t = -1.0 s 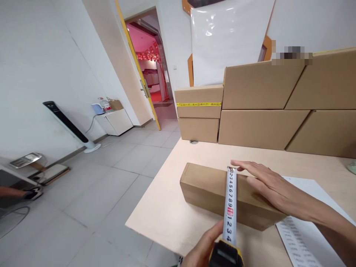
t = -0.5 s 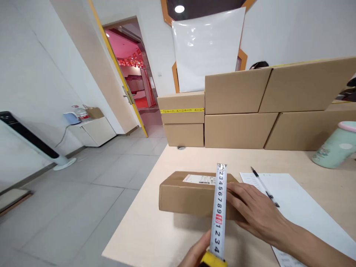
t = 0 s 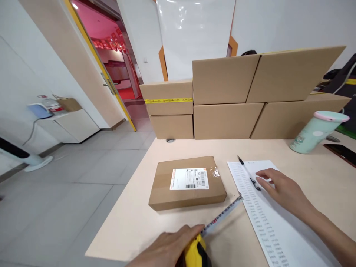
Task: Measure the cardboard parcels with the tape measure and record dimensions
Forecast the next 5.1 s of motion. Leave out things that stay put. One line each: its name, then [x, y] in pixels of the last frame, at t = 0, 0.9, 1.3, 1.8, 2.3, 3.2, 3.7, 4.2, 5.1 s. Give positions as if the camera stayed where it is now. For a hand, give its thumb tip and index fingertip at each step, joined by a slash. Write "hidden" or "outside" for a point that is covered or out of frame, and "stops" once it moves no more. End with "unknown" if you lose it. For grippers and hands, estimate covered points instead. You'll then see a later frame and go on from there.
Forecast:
yellow and black tape measure: [196, 254] [180, 229] [173, 226] stops
black and clear pen: [249, 173] [267, 156] [261, 147] [268, 156] stops
left hand: outside/[203, 226] [191, 238]/[213, 215] [243, 197]/[250, 181] [240, 188]/[244, 174] stops
right hand: [258, 179]/[258, 179] [261, 162]/[263, 159] [262, 139]/[253, 144] [246, 154]/[247, 157] [246, 159]/[254, 164] stops

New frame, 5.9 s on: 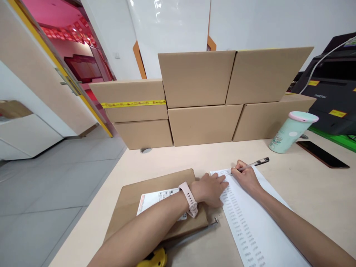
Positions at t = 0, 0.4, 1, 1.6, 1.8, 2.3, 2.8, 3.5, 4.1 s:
yellow and black tape measure: [153, 259] [153, 259] [153, 259] [153, 259] [153, 259] [164, 252] outside [104, 206] [96, 214]
black and clear pen: [250, 165] [250, 166] [251, 166] [245, 182] [240, 185] [234, 203] stops
left hand: [224, 205]/[227, 189] [225, 205]/[228, 189] [225, 205]/[228, 189] [229, 195]/[234, 175] [218, 204]/[225, 180] outside outside [41, 232]/[63, 229] [22, 244]/[47, 236]
right hand: [232, 169]/[240, 173] [233, 168]/[240, 172] [233, 169]/[240, 173] [238, 168]/[232, 166] [242, 170]/[231, 166] [223, 243]/[213, 227] unknown

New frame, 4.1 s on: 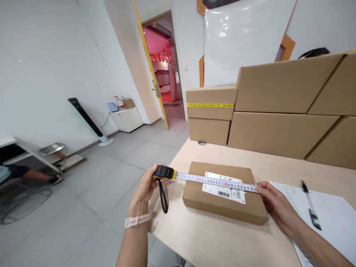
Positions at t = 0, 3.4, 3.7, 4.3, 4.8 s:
yellow and black tape measure: [165, 174] [175, 175] [175, 183] outside [234, 262]
left hand: [159, 164]/[162, 167] [166, 172]/[168, 168] [164, 184]/[163, 175] outside outside/[231, 259]

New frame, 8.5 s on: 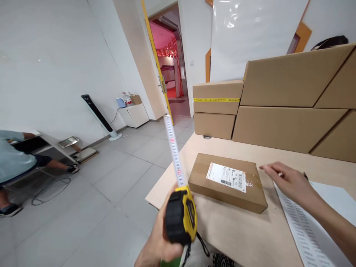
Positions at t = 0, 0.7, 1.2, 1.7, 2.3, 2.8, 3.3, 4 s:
small cardboard parcel with shipping label: [227, 181] [232, 165] [228, 152] stops
yellow and black tape measure: [181, 217] [188, 157] [209, 186] [206, 196] [207, 204] [209, 206] stops
left hand: [181, 248]/[182, 186] [189, 169]/[192, 146] [205, 201]/[219, 171] [196, 203]/[217, 180] [197, 207]/[217, 187] [198, 213]/[217, 188] [199, 214]/[218, 189] [200, 218]/[218, 191]
right hand: [264, 167]/[261, 172] [261, 173]/[276, 185] [256, 142]/[259, 157] [250, 126]/[240, 132] [237, 127]/[230, 137] stops

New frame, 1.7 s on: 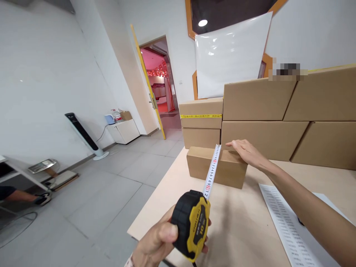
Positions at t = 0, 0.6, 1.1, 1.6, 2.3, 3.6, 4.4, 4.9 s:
yellow and black tape measure: [191, 224] [196, 232] [199, 233] [199, 235] [200, 237] [188, 231] [197, 198] [196, 196]
black and clear pen: [300, 221] [300, 221] [300, 221] [300, 221] [300, 221] [300, 221] [296, 198] [324, 177]
left hand: [177, 235]/[202, 203] [179, 241]/[203, 211] [180, 249]/[203, 212] [181, 250]/[204, 212] [182, 255]/[205, 215] [175, 258]/[202, 197] [189, 207]/[207, 185] [291, 239]/[293, 210]
right hand: [233, 141]/[225, 147] [221, 142]/[217, 151] stops

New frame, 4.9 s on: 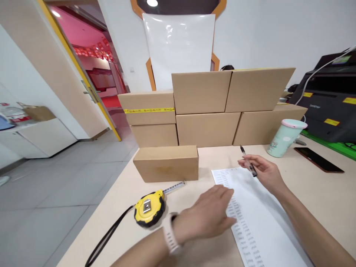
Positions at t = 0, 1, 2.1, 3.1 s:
black and clear pen: [248, 162] [240, 162] [244, 161] [244, 161]
left hand: [232, 221]/[233, 192] [252, 207]/[236, 183] [252, 206]/[236, 182] unknown
right hand: [245, 164]/[244, 160] [232, 157]/[226, 159] [228, 168]/[235, 172] [229, 169]/[235, 172]

